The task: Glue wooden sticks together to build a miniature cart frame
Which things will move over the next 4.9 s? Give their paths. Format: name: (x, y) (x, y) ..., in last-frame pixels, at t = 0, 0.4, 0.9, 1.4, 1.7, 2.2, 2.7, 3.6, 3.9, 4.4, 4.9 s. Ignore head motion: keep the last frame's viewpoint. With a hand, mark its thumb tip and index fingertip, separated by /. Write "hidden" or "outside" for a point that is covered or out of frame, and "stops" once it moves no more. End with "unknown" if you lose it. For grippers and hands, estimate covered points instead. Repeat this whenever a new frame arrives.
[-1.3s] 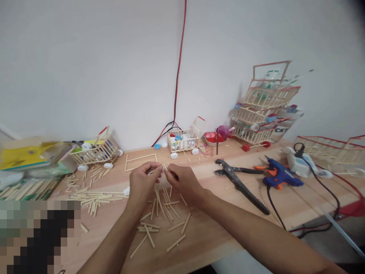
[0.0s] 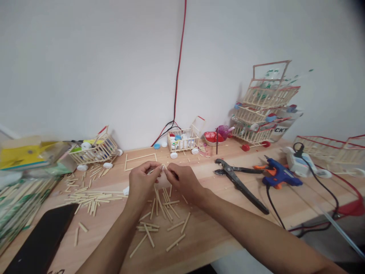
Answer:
right hand: (167, 172)/(173, 179) (167, 172)/(173, 179) (167, 172)/(173, 180) (167, 172)/(173, 179) (167, 172)/(173, 179) (167, 171)/(172, 179) (167, 172)/(172, 179) (166, 171)/(172, 179) (167, 171)/(172, 179) (168, 169)/(166, 176) (168, 170)/(168, 179)

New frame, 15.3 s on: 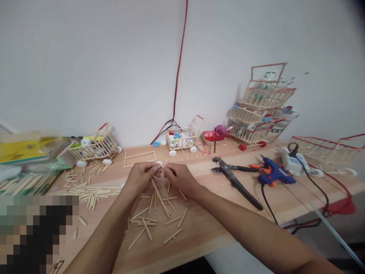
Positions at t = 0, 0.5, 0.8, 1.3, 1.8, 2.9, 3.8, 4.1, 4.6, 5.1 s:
left hand: (163, 168)/(164, 167) (160, 167)/(158, 167) (158, 165)/(159, 166) (157, 166)/(158, 165) (156, 167)/(156, 167) (153, 161)/(155, 163) (161, 172)/(162, 173) (160, 171)/(161, 173) stops

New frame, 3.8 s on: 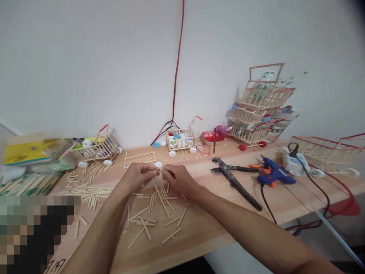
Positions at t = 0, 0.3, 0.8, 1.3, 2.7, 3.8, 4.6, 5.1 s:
left hand: (160, 172)/(161, 173) (159, 171)/(160, 173) (160, 171)/(160, 174) (159, 170)/(158, 173) (157, 166)/(155, 173) stops

